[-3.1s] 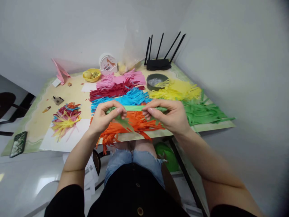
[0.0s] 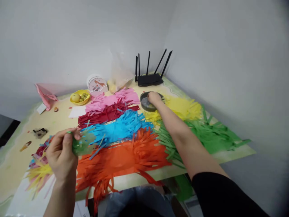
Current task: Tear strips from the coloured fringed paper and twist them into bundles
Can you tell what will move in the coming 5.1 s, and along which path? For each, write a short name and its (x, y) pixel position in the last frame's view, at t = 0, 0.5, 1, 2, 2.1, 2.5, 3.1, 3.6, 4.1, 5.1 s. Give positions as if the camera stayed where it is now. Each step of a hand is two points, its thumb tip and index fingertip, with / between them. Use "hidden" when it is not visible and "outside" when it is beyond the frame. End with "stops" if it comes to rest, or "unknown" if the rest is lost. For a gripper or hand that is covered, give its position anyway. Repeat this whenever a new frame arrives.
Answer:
green fringed paper sheet: (82, 143) hidden hidden hidden hidden hidden hidden hidden hidden outside
left hand: (70, 133)/(73, 131) (106, 134)/(107, 133) (107, 164)/(108, 164) (113, 183)/(112, 180) (115, 188)/(114, 179) (116, 188)/(112, 183) (110, 194)/(109, 183) (100, 198)/(101, 178) (67, 197)/(70, 184) (72, 168)/(73, 162)

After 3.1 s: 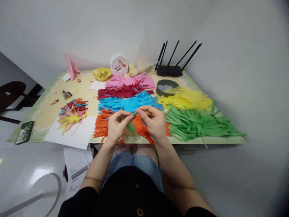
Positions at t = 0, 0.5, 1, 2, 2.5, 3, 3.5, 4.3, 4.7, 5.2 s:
green fringed paper sheet: hidden hidden (61, 140) (70, 119) (76, 121) stops
orange fringed paper sheet: (137, 126) (137, 126) (137, 126) (137, 126) (133, 119) (54, 84) (136, 110) (145, 107) (143, 110) (144, 106)
left hand: (135, 116)/(132, 116) (128, 117)/(126, 114) (98, 124)/(98, 121) (95, 118)/(94, 116) (123, 119)/(126, 115) (45, 85)/(45, 79) (124, 107)/(128, 104) (125, 103)/(127, 105) (129, 106)/(126, 107) (134, 111)/(130, 104)
right hand: (137, 111)/(136, 113) (128, 113)/(127, 114) (112, 121)/(111, 121) (138, 128)/(138, 130) (131, 136)/(126, 129) (139, 125)/(141, 114) (135, 115)/(137, 98) (172, 105)/(156, 105) (168, 115)/(156, 109) (161, 105)/(159, 107)

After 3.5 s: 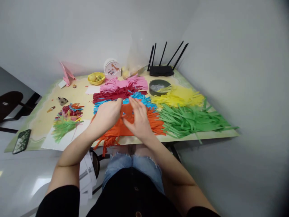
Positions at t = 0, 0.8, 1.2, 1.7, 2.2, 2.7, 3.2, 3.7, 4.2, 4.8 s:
orange fringed paper sheet: (127, 112) (125, 110) (117, 114) (125, 111) (127, 110) (125, 111) (126, 113) (128, 112) (129, 109) (131, 112)
left hand: (116, 110)/(119, 107) (113, 107)/(116, 108) (115, 110)/(114, 110) (121, 113)/(119, 107) (116, 106)/(122, 101) (113, 111)/(118, 113) (125, 116)/(125, 106) (127, 112)/(126, 116) (121, 111)/(124, 114) (129, 113)/(126, 117)
right hand: (126, 117)/(126, 101) (156, 105)/(141, 106) (150, 115)/(141, 110) (146, 106)/(145, 108) (153, 106)/(148, 106) (157, 109)/(146, 112) (149, 112)/(140, 101) (143, 112)/(142, 113) (147, 111)/(143, 113) (146, 115)/(140, 107)

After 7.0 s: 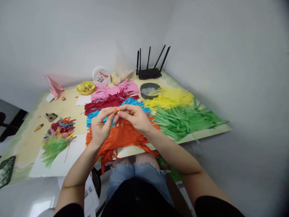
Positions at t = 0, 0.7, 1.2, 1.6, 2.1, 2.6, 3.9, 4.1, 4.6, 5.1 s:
orange fringed paper sheet: (116, 113) (103, 95) (105, 97) (105, 110) (104, 135) (114, 147) (112, 153) (113, 155) (115, 154) (117, 153)
left hand: (114, 113)/(118, 110) (90, 97)/(90, 99) (104, 103)/(103, 105) (118, 108)/(119, 109) (120, 120)/(120, 119) (125, 127)/(124, 126) (123, 131)/(124, 132) (123, 132)/(125, 133) (125, 133)/(124, 133) (126, 133)/(123, 132)
right hand: (118, 113)/(115, 113) (142, 85)/(142, 84) (143, 85)/(143, 86) (120, 110)/(120, 108) (121, 120)/(116, 118) (126, 127)/(125, 128) (124, 132)/(126, 130) (123, 133)/(125, 130) (124, 132)/(126, 129) (126, 131)/(127, 130)

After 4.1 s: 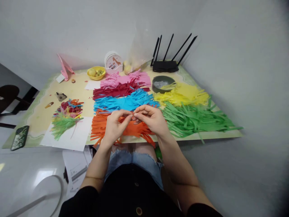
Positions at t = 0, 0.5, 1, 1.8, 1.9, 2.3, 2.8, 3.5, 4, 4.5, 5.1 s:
orange fringed paper sheet: (131, 122) (131, 125) (134, 124) (71, 139) (57, 141) (53, 133) (54, 130) stops
blue fringed paper sheet: (123, 102) (123, 102) (123, 102) (123, 102) (123, 102) (123, 102) (123, 102) (128, 103) (103, 83) (65, 43) (136, 106)
left hand: (132, 116)/(133, 117) (134, 117)/(132, 117) (135, 117)/(132, 116) (73, 129)/(73, 130) (55, 134)/(54, 134) (74, 125)/(76, 123) (102, 116)/(104, 115) (124, 106)/(125, 107) (94, 76)/(95, 77) (90, 74)/(90, 71) (128, 104)/(125, 106)
right hand: (134, 115)/(134, 114) (134, 115)/(135, 114) (136, 114)/(136, 115) (135, 118)/(134, 114) (138, 116)/(137, 114) (137, 110)/(137, 111) (132, 109)/(132, 111) (132, 108)/(131, 106) (124, 106)/(124, 100) (133, 101)/(131, 100) (145, 102)/(144, 101)

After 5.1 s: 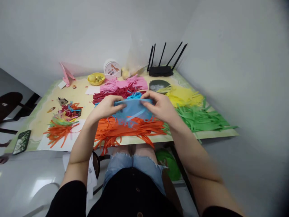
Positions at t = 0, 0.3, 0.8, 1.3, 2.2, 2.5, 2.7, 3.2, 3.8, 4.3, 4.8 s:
blue fringed paper sheet: (133, 108) (135, 105) (135, 105) (137, 109) stops
left hand: (125, 106)/(123, 108) (124, 101)/(123, 101) (117, 108)/(124, 106) (130, 109)/(124, 109) (127, 105)/(119, 109) (128, 106)/(120, 110) (129, 105)/(123, 109) (123, 109)/(128, 108) (128, 112)/(123, 114) (133, 112)/(128, 114) (127, 108)/(131, 106)
right hand: (140, 103)/(139, 103) (147, 101)/(145, 99) (156, 110)/(144, 108) (151, 109)/(145, 107) (147, 106)/(152, 110) (148, 109)/(154, 108) (147, 108)/(150, 107) (155, 106)/(152, 109) (151, 109)/(152, 113) (149, 112)/(147, 108) (150, 109)/(147, 106)

